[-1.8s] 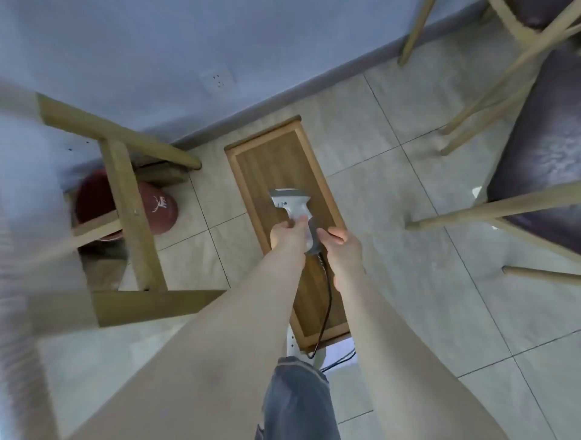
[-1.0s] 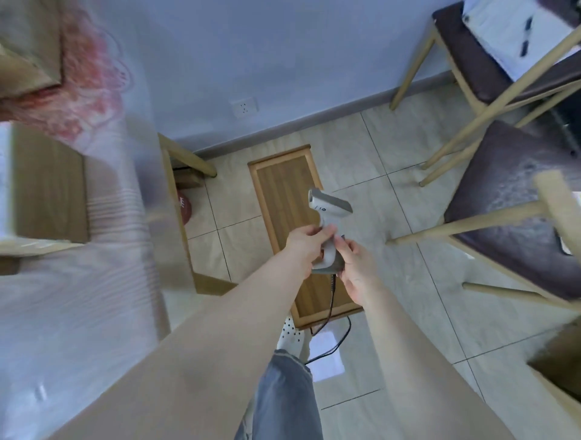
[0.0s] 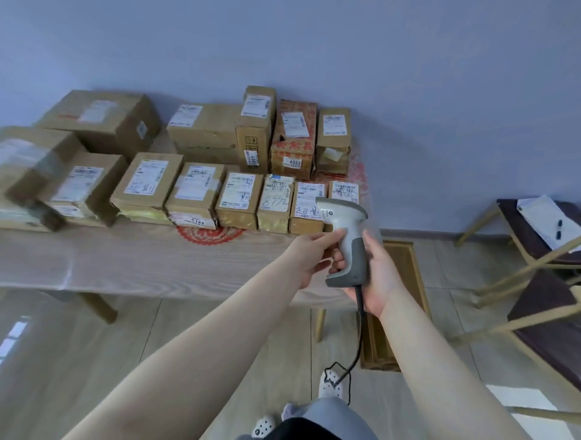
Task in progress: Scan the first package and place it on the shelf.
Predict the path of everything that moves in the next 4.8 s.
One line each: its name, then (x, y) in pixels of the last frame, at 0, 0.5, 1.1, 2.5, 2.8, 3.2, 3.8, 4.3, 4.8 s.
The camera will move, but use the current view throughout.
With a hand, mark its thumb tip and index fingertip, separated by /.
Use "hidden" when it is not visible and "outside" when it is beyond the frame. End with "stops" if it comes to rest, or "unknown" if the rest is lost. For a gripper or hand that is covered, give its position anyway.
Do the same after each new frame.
gray corded barcode scanner: (347, 239) (384, 218) (394, 216) (352, 196) (283, 222) (243, 245) (239, 247) (235, 239) (54, 362)
small cardboard box with scribbled white label: (344, 194) (344, 194) (357, 200) (296, 187) (239, 212) (209, 235) (210, 236) (184, 241) outside
left hand: (346, 233)/(341, 247) (344, 212)/(339, 232) (344, 208)/(321, 236) (308, 211)/(299, 214) (255, 236)/(251, 239) (223, 256)/(219, 259) (223, 260)/(217, 262) (192, 260)/(188, 269) outside
right hand: (360, 229)/(334, 242) (395, 208)/(369, 215) (401, 205)/(379, 214) (355, 188)/(336, 200) (283, 210)/(274, 238) (240, 229)/(229, 250) (236, 230)/(226, 248) (233, 223)/(222, 240) (40, 349)/(48, 376)

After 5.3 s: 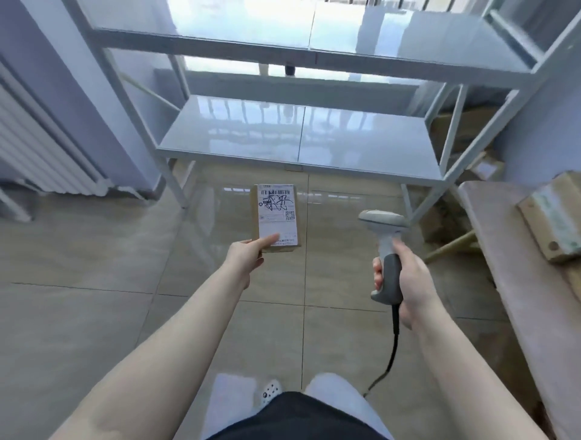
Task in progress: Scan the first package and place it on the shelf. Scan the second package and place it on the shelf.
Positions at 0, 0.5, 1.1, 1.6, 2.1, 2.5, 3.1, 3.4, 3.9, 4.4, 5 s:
gray corded barcode scanner: (387, 252) (278, 135) (214, 46) (181, 1) outside outside (202, 29) (231, 64) (327, 153) (509, 347) outside
small cardboard box with scribbled white label: (276, 216) (208, 149) (150, 44) outside outside outside (152, 3) (152, 3) hidden hidden hidden
left hand: (280, 237)/(271, 247) (206, 147)/(205, 162) (139, 35)/(145, 57) outside/(125, 4) outside outside (175, 3)/(174, 1) (222, 53)/(224, 56) (317, 127)/(317, 129) (467, 224)/(461, 227) outside
right hand: (391, 238)/(380, 256) (278, 123)/(272, 136) (214, 36)/(206, 47) outside/(174, 2) outside outside (204, 15)/(201, 28) (238, 52)/(232, 63) (341, 141)/(331, 148) (556, 350)/(515, 336) outside

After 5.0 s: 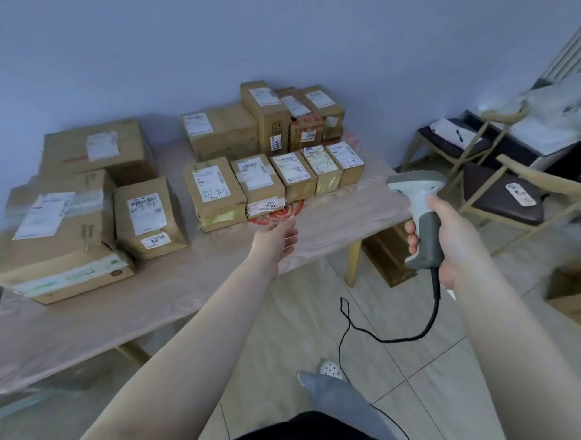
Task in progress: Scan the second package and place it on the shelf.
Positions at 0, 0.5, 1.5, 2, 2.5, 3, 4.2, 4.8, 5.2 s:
gray corded barcode scanner: (422, 215) (441, 154) (424, 136) (429, 136) (426, 123) (419, 122) (320, 270) outside hidden
small cardboard box with handwriting along label bottom: (346, 162) (346, 162) (355, 163) (365, 163) (362, 153) (355, 152) (199, 373) outside hidden
left hand: (294, 220)/(295, 228) (366, 165)/(359, 179) (365, 149)/(347, 180) (380, 159)/(360, 178) (382, 158)/(360, 165) (379, 154)/(357, 162) (260, 380)/(241, 412) outside unknown
right hand: (426, 192)/(410, 210) (442, 137)/(432, 154) (421, 127)/(418, 138) (425, 125)/(419, 139) (423, 111)/(416, 126) (416, 109)/(409, 126) (307, 259)/(314, 278) outside unknown

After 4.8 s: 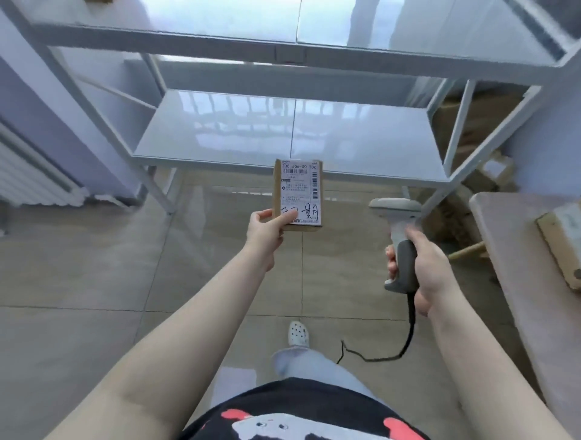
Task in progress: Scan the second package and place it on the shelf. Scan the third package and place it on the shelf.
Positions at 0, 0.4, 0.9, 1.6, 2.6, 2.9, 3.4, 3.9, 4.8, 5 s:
gray corded barcode scanner: (400, 240) (322, 134) (241, 51) outside outside outside (295, 72) (411, 198) outside outside
small cardboard box with handwriting along label bottom: (299, 193) (232, 133) (180, 51) outside outside (171, 2) (171, 2) hidden hidden hidden
left hand: (297, 213)/(278, 214) (225, 132)/(206, 140) (145, 38)/(136, 47) outside outside outside (269, 53)/(271, 55) (387, 160)/(384, 163) outside outside
right hand: (407, 225)/(390, 243) (323, 118)/(312, 134) (240, 34)/(231, 50) outside outside outside (303, 55)/(293, 69) (432, 185)/(406, 186) outside outside

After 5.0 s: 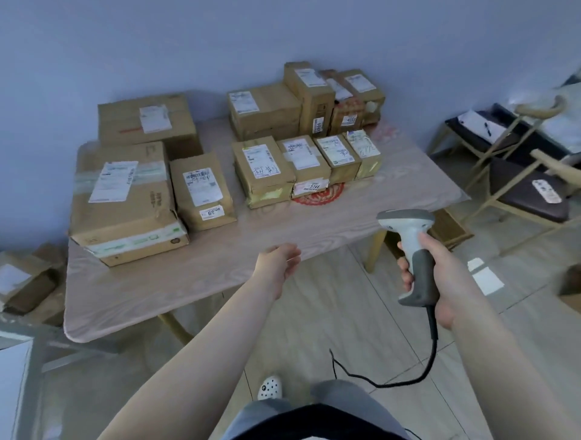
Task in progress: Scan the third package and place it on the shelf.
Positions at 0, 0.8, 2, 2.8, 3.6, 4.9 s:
gray corded barcode scanner: (414, 253) (487, 168) (467, 126) (478, 115) (474, 113) (436, 182)
small taped cardboard box marked 8772: (363, 152) (363, 152) (382, 156) (395, 158) (396, 151) (363, 243)
left hand: (294, 248)/(294, 249) (389, 183)/(388, 185) (395, 149)/(381, 179) (407, 163)/(395, 173) (410, 157)/(397, 168) (388, 242)/(378, 264)
right hand: (416, 231)/(395, 246) (488, 152)/(476, 169) (464, 115)/(456, 129) (476, 104)/(467, 116) (469, 104)/(471, 117) (432, 173)/(428, 187)

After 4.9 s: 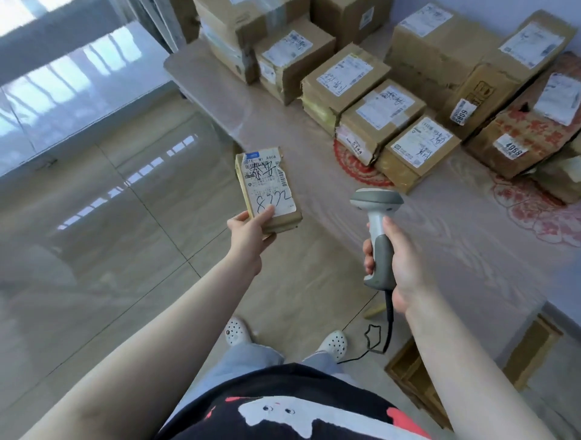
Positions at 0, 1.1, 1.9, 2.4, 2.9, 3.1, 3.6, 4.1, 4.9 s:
gray corded barcode scanner: (379, 234) (47, 123) outside outside outside outside outside outside outside
small taped cardboard box marked 8772: (268, 190) outside outside outside outside outside outside outside outside
left hand: (274, 209)/(253, 214) outside outside outside outside outside outside outside outside
right hand: (383, 217)/(367, 229) (35, 106)/(44, 126) outside outside outside outside outside outside outside

